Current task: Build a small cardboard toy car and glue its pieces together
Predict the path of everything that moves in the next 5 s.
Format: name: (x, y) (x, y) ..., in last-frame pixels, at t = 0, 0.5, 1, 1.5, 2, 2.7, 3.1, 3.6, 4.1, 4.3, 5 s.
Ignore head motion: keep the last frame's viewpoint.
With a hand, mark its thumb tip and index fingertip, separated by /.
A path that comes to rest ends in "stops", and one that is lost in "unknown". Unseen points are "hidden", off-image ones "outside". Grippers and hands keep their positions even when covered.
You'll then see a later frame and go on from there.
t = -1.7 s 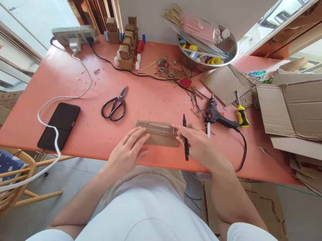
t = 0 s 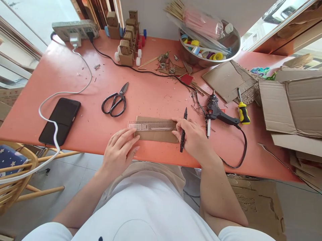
black marker pen: (183, 130) (187, 131) (176, 144) (185, 144) (179, 127) (188, 132) (190, 132) (189, 132) (189, 131) (190, 132) (195, 127)
clear plastic ruler: (153, 126) (156, 124) (143, 117) (158, 138) (167, 124) (163, 128) (162, 127) stops
left hand: (133, 143)/(141, 136) (133, 143)/(141, 137) (152, 128)/(152, 133) (167, 130)/(153, 142) (157, 146)/(153, 157) (150, 145)/(156, 128) (151, 146)/(157, 127) (155, 145)/(158, 128) (155, 146)/(159, 128) (154, 147)/(160, 127) (153, 145)/(161, 124)
right hand: (174, 129)/(176, 134) (173, 130)/(185, 136) (154, 137)/(171, 142) (162, 142)/(172, 151) (173, 132)/(169, 131) (178, 130)/(174, 130) (180, 128)/(175, 130) (179, 129)/(174, 129) (179, 129)/(172, 128) (178, 129)/(173, 128) (183, 125)/(176, 118)

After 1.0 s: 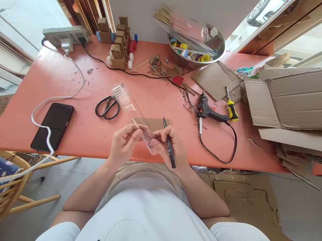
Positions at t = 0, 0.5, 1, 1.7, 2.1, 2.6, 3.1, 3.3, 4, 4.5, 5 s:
black marker pen: (169, 143) (177, 143) (173, 127) (182, 131) (183, 131) (182, 131) (182, 130) (183, 130) (187, 126) (187, 122) (186, 123)
clear plastic ruler: (136, 118) (151, 138) (161, 124) (157, 128) (157, 127) stops
left hand: (144, 128)/(146, 134) (158, 130)/(147, 142) (151, 146)/(148, 157) (145, 146)/(150, 129) (147, 147)/(152, 127) (150, 145)/(153, 128) (151, 146)/(154, 129) (150, 147)/(155, 128) (148, 145)/(154, 124) (149, 146)/(155, 125) (149, 146)/(154, 128)
right hand: (147, 137)/(165, 141) (156, 142)/(166, 150) (167, 132)/(163, 130) (172, 129)/(169, 130) (173, 128)/(168, 129) (173, 129)/(168, 129) (172, 128)/(166, 128) (172, 129)/(167, 128) (175, 124)/(169, 118) (171, 113)/(167, 114) (169, 115)/(166, 115)

